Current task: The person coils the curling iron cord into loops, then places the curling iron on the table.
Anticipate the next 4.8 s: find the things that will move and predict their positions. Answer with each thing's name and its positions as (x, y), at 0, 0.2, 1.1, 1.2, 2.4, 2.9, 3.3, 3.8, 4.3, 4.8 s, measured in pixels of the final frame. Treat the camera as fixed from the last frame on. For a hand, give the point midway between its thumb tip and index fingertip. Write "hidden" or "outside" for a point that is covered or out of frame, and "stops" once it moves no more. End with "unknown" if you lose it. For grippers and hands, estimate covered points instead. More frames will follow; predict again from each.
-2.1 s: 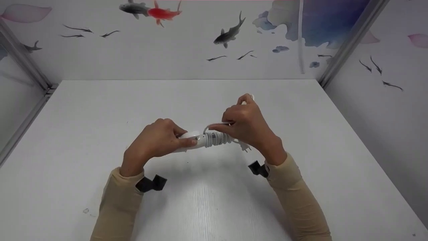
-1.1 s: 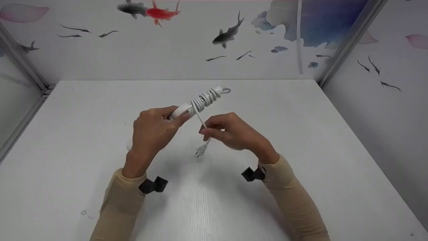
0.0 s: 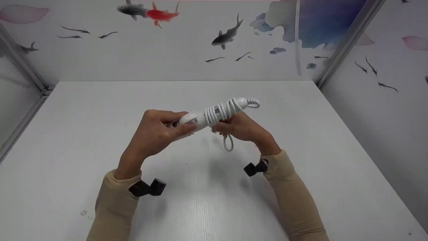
white curling iron with cord: (197, 122) (197, 120) (203, 127) (202, 123) (202, 127) (200, 147) (200, 140) (193, 128) (184, 115) (187, 115)
left hand: (197, 124) (198, 122) (204, 130) (202, 127) (205, 132) (204, 148) (203, 142) (197, 129) (187, 117) (188, 116)

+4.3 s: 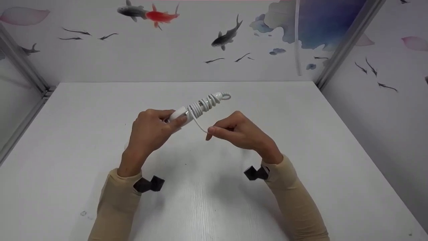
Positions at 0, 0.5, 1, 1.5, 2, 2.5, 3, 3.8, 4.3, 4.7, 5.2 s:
white curling iron with cord: (183, 116) (187, 116) (192, 123) (195, 127) (198, 138) (204, 157) (201, 164) (190, 135) (184, 122) (185, 121) (191, 127)
left hand: (186, 118) (188, 117) (194, 125) (196, 130) (199, 139) (208, 159) (205, 166) (196, 136) (186, 123) (189, 121) (195, 128)
right hand: (213, 137) (216, 138) (215, 131) (223, 126) (229, 125) (228, 114) (226, 120) (217, 136) (218, 152) (220, 155) (216, 147)

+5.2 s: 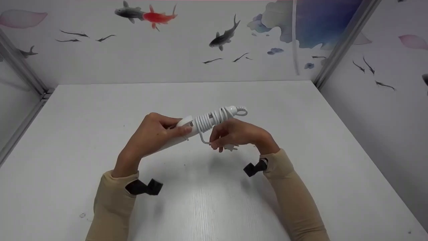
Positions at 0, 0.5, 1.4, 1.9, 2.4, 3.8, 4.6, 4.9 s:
white curling iron with cord: (190, 127) (198, 145) (200, 157) (197, 168) (197, 150) (189, 124) (189, 126) (190, 128)
left hand: (194, 128) (200, 146) (205, 159) (201, 170) (201, 152) (193, 126) (194, 127) (195, 130)
right hand: (215, 147) (217, 140) (218, 137) (215, 146) (210, 137) (199, 127) stops

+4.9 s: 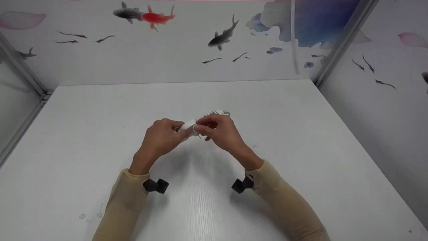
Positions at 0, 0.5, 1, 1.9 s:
white curling iron with cord: (189, 128) (190, 130) (194, 134) (199, 138)
left hand: (194, 130) (192, 132) (195, 134) (200, 137)
right hand: (199, 127) (202, 126) (214, 123) (216, 137)

